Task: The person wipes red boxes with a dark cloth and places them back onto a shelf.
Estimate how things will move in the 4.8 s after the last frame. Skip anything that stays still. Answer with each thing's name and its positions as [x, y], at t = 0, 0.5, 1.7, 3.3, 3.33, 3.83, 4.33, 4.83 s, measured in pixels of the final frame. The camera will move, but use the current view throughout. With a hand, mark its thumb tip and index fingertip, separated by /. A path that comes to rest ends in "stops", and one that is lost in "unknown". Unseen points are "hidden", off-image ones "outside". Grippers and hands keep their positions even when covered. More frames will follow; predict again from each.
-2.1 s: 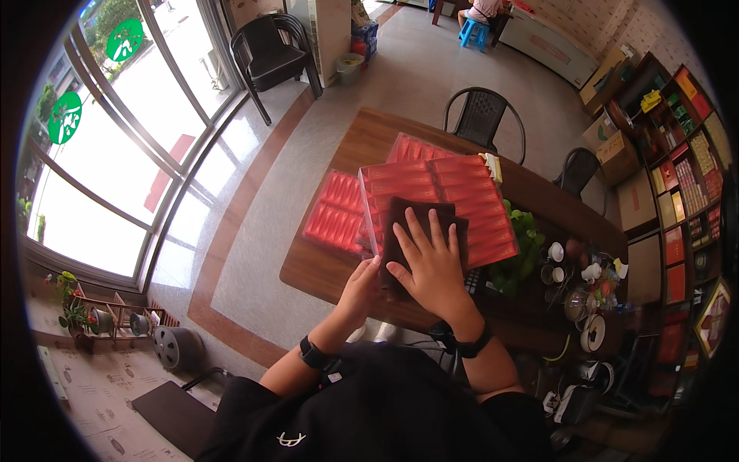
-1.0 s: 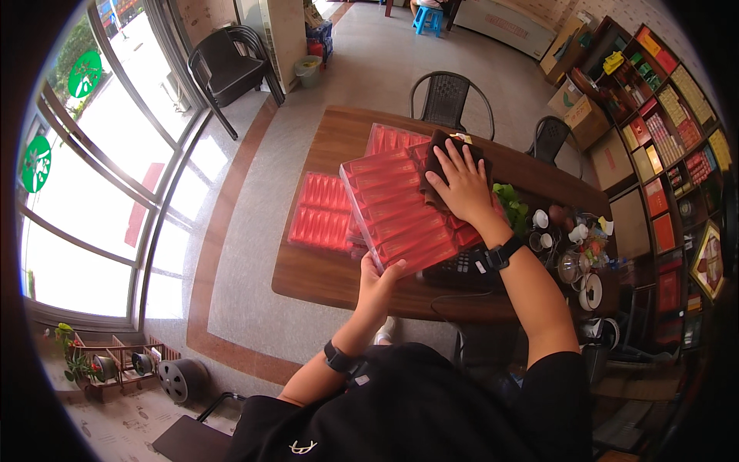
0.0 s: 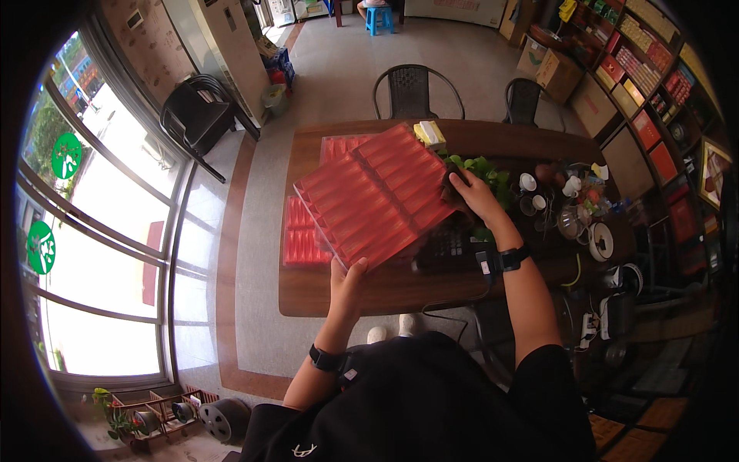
dark brown cloth: [455, 188] [505, 228] [462, 227] [355, 212] [355, 211] [344, 202] [436, 257] outside
clear box of red packets: [379, 196] [409, 168] [369, 190] [307, 223] [308, 224] [297, 207] [292, 192] [292, 192]
left hand: [359, 259]/[353, 241] [264, 256]/[301, 208] [362, 297]/[322, 243] [287, 214]/[285, 202] [289, 215]/[286, 203] [290, 195]/[278, 183] [374, 197]/[387, 194] [443, 438]/[453, 444]
right hand: [450, 175]/[449, 169] [506, 198]/[477, 182] [418, 270]/[425, 214] [363, 203]/[374, 199] [362, 204]/[373, 199] [357, 202]/[367, 196] [452, 278]/[448, 257] outside

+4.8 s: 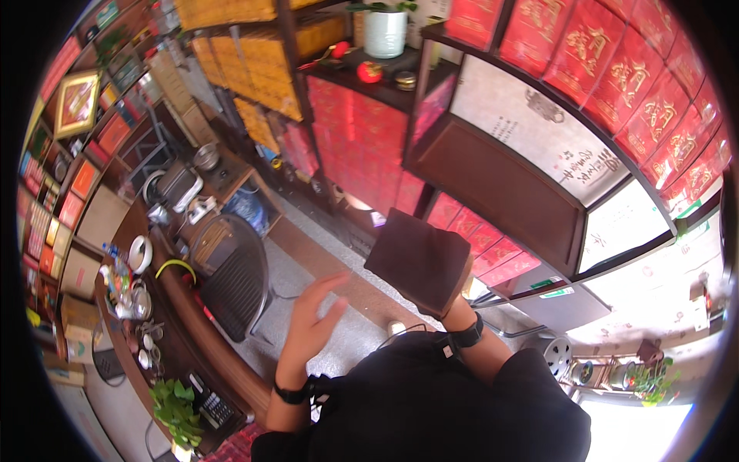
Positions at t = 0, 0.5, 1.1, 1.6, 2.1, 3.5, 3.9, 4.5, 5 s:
dark brown cloth: [418, 260] [519, 265] [544, 336] [546, 319] [528, 321] outside outside outside outside
clear box of red packets: hidden hidden [515, 245] [505, 254] [483, 324] outside outside outside outside
left hand: [347, 301]/[348, 279] [475, 277]/[481, 267] [506, 262]/[524, 239] [506, 276]/[506, 262] [469, 354]/[455, 333] outside outside outside outside
right hand: [391, 272]/[391, 242] [504, 268]/[517, 246] [536, 320]/[556, 313] [535, 313]/[546, 295] [519, 324]/[514, 303] outside outside outside outside

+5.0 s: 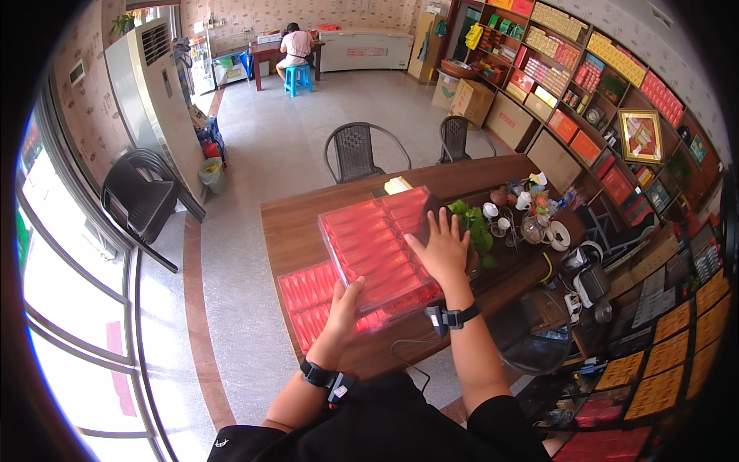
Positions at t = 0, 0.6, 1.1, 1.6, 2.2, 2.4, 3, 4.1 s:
dark brown cloth: [445, 234] [436, 204] [471, 224] [538, 209] [412, 228] [473, 220] [474, 207] [480, 244]
clear box of red packets: [383, 248] [394, 244] [398, 236] [443, 238] [430, 230] [426, 241] [409, 241] [389, 260]
left hand: [359, 279]/[359, 275] [362, 271]/[362, 272] [364, 282]/[354, 261] [399, 289]/[370, 227] [392, 284]/[374, 237] [395, 290]/[380, 249] [391, 284]/[369, 237] [307, 314]/[307, 262]
right hand: [404, 240]/[429, 213] [420, 220]/[435, 198] [465, 216]/[471, 218] [538, 233]/[532, 216] [398, 272]/[410, 229] [451, 245]/[468, 215] [445, 244]/[476, 207] [434, 265]/[481, 224]

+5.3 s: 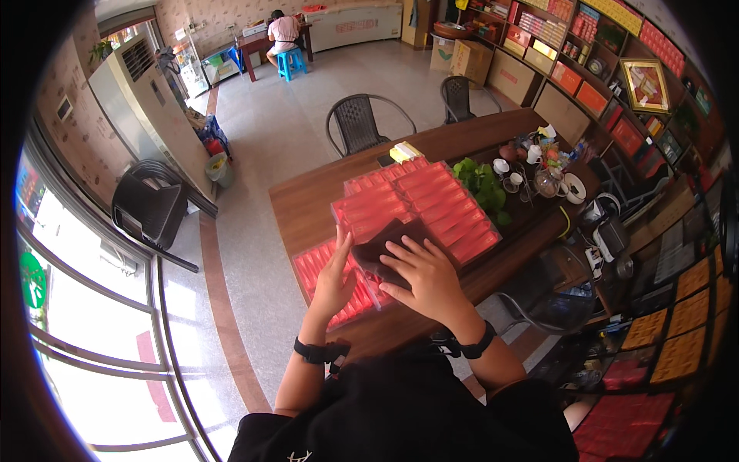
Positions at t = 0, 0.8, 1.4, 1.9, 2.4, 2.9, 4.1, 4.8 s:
dark brown cloth: [398, 248] [448, 194] [377, 260] [487, 243] [522, 201] [416, 187] [474, 232] [460, 236]
clear box of red packets: [416, 225] [401, 236] [412, 234] [408, 237] [415, 203] [417, 208] [412, 210] [398, 229]
left hand: [348, 275]/[350, 234] [375, 264]/[339, 240] [318, 252]/[339, 235] [369, 258]/[354, 235] [368, 268]/[339, 218] [380, 260]/[351, 212] [375, 272]/[349, 223] [364, 276]/[333, 232]
right hand: [388, 281]/[392, 254] [430, 209]/[444, 183] [374, 311]/[363, 270] [481, 224]/[480, 227] [520, 191]/[513, 181] [400, 234]/[411, 194] [493, 212]/[477, 212] [505, 216]/[478, 201]

